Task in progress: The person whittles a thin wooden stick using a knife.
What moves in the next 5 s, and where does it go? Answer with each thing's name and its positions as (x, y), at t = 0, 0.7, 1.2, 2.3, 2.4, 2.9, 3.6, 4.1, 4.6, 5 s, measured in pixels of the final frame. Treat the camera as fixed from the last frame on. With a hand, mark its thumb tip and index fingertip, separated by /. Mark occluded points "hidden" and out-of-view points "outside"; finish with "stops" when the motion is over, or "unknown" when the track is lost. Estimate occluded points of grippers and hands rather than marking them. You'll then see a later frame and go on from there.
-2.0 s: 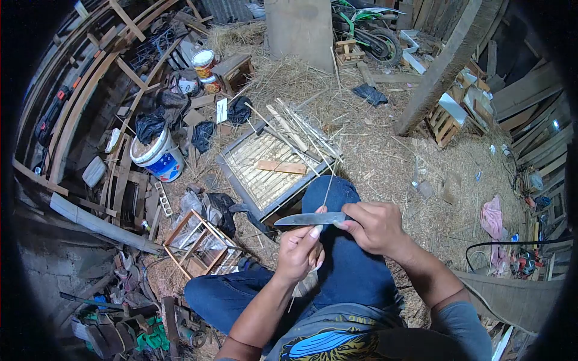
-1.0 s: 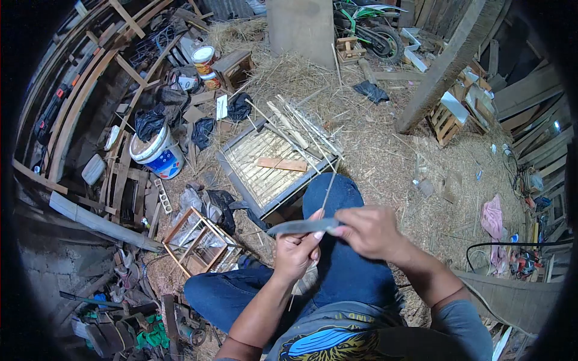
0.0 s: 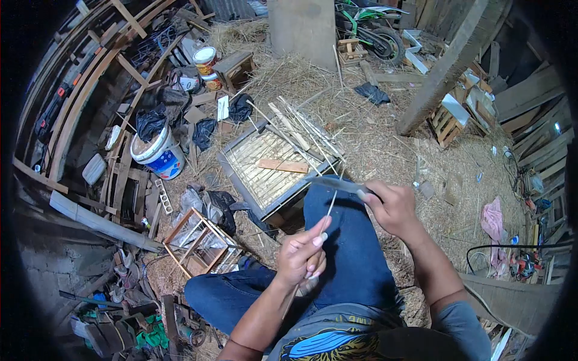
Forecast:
steel knife with black handle: (349, 187) (343, 195) (321, 226) (326, 217) (325, 214) (321, 223) (322, 217) (320, 213) (334, 206) (341, 196)
thin wooden stick: (328, 217) (322, 214) (324, 216) (324, 220) (322, 222) (323, 215) (325, 220) (323, 214) (324, 220) (318, 225)
left hand: (320, 237)/(329, 218) (314, 239)/(323, 214) (323, 233)/(329, 211) (326, 236)/(327, 212) (322, 236)/(326, 212) (321, 236)/(326, 211) (323, 235)/(333, 219) (320, 226)/(328, 210) (321, 229)/(328, 206) (317, 227)/(325, 204)
right hand: (356, 198)/(364, 194) (355, 207)/(359, 200) (339, 232)/(344, 221) (342, 221)/(351, 215) (341, 221)/(350, 214) (341, 222)/(349, 213) (339, 224)/(340, 207) (338, 220)/(329, 197) (350, 212)/(354, 204) (350, 211)/(356, 205)

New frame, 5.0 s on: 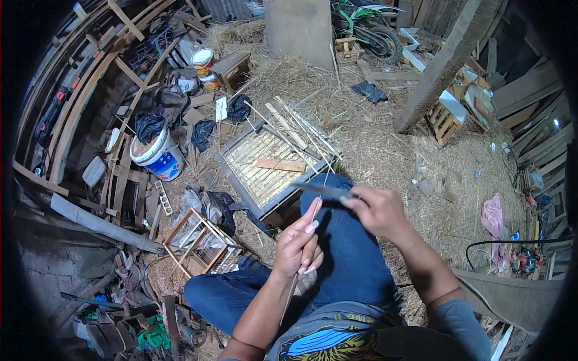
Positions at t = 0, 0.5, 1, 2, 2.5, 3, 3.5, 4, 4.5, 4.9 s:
steel knife with black handle: (335, 193) (321, 213) (314, 221) (341, 170) (325, 216) (326, 215) (320, 221) (316, 228) (317, 227) (347, 174)
thin wooden stick: (312, 222) (313, 224) (311, 226) (324, 225) (319, 225) (320, 225) (323, 230) (321, 232) (316, 233) (322, 230)
left hand: (311, 224)/(320, 202) (311, 224)/(322, 205) (305, 228)/(315, 206) (320, 232)/(332, 212) (312, 226)/(326, 205) (314, 230)/(325, 210) (318, 238)/(328, 216) (313, 239)/(326, 218) (310, 240)/(320, 216) (313, 243)/(326, 221)
right hand: (345, 208)/(351, 202) (336, 219)/(340, 211) (328, 227)/(336, 219) (333, 194)/(334, 199) (340, 222)/(346, 214) (340, 220)/(346, 211) (336, 228)/(341, 221) (332, 235)/(338, 227) (334, 232)/(338, 224) (336, 203)/(339, 204)

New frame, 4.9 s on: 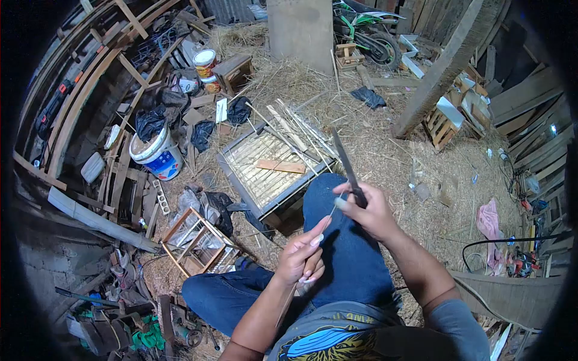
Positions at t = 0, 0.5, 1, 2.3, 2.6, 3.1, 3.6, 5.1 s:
steel knife with black handle: (350, 172) (348, 138) (313, 225) (339, 141) (302, 223) (305, 220) (322, 195) (319, 209)
thin wooden stick: (324, 227) (323, 212) (318, 210) (325, 201) (308, 199) (308, 201) (306, 208) (316, 216)
left hand: (316, 239)/(328, 218) (317, 234)/(323, 219) (310, 232)/(316, 213) (315, 237)/(320, 223) (304, 230)/(307, 210) (303, 232)/(309, 214) (303, 235)/(309, 218) (307, 243)/(316, 224)
right hand: (339, 200)/(341, 201) (342, 155)/(345, 166) (330, 228)/(334, 220) (330, 165)/(334, 175) (320, 224)/(327, 221) (320, 226)/(331, 220) (331, 203)/(341, 201) (335, 214)/(345, 214)

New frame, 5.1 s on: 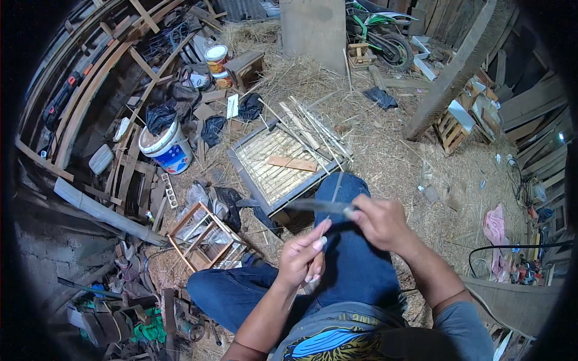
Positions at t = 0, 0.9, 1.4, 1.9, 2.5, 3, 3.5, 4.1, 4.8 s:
steel knife with black handle: (332, 208) (345, 198) (320, 230) (319, 230) (339, 193) (339, 197) (335, 193) (333, 217) (365, 149)
thin wooden stick: (330, 214) (320, 218) (320, 218) (323, 217) (324, 220) (339, 203) (325, 220) (333, 204) (349, 200)
left hand: (320, 241)/(329, 222) (312, 241)/(321, 222) (315, 235)/(323, 219) (316, 235)/(324, 216) (316, 234)/(328, 218) (296, 213)/(327, 212) (323, 209)/(324, 200) (332, 223)/(334, 204) (341, 225)/(347, 214)
right hand: (349, 213)/(358, 213) (357, 207)/(366, 207) (333, 233)/(345, 227) (333, 234)/(345, 228) (349, 211)/(349, 192) (361, 203)/(359, 197) (326, 228)/(331, 231) (350, 221)/(356, 212) (358, 172)/(358, 179)

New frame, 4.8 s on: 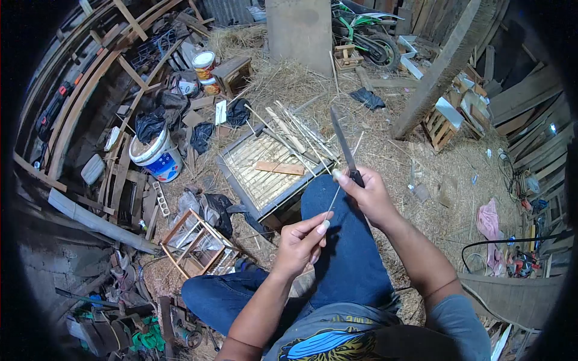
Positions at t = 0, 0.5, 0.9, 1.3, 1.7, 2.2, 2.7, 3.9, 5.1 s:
steel knife with black handle: (346, 152) (322, 219) (337, 197) (314, 224) (333, 202) (337, 188) (314, 226) (312, 224) (319, 217)
thin wooden stick: (332, 203) (326, 206) (321, 209) (321, 210) (317, 216) (315, 214) (316, 217) (314, 221) (322, 217)
left hand: (325, 228)/(332, 216) (322, 226)/(327, 214) (317, 226)/(321, 215) (317, 228)/(322, 213) (317, 228)/(319, 214) (313, 230)/(317, 212) (312, 231)/(318, 211) (309, 232)/(319, 214) (319, 223)/(328, 203)
right hand: (339, 174)/(341, 182) (338, 225)/(351, 221) (348, 203)/(359, 204) (329, 229)/(343, 223) (344, 206)/(356, 207) (347, 193)/(360, 196) (330, 231)/(337, 223) (327, 229)/(339, 223) (337, 219)/(345, 215)

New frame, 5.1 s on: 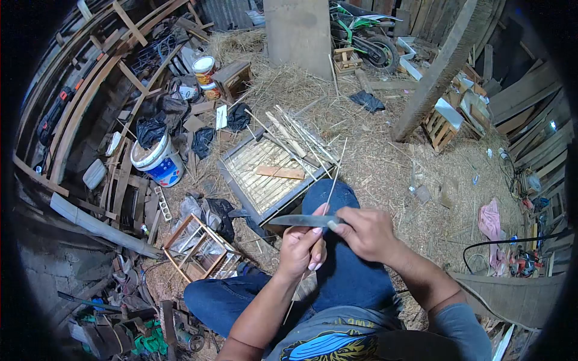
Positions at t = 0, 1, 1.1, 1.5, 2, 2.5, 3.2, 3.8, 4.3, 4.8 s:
steel knife with black handle: (319, 221) (319, 219) (313, 223) (348, 185) (336, 166) (319, 212) (312, 217) (322, 186) (337, 162) (310, 217)
thin wooden stick: (322, 221) (311, 226) (315, 229) (317, 230) (319, 226) (313, 223) (308, 225) (309, 224) (320, 223) (313, 220)
left hand: (319, 227)/(327, 207) (306, 232)/(318, 213) (309, 233)/(320, 214) (309, 242)/(321, 221) (318, 234)/(325, 214) (311, 230)/(321, 211) (309, 234)/(315, 219) (309, 236)/(314, 218) (314, 235)/(324, 222) (310, 231)/(316, 215)
right hand: (336, 223)/(344, 219) (333, 224)/(341, 219) (327, 228)/(336, 222) (356, 191)/(362, 192) (331, 188)/(334, 195) (336, 216)/(349, 213) (327, 220)/(338, 218) (335, 200)/(340, 199) (327, 192)/(328, 196) (331, 221)/(336, 219)

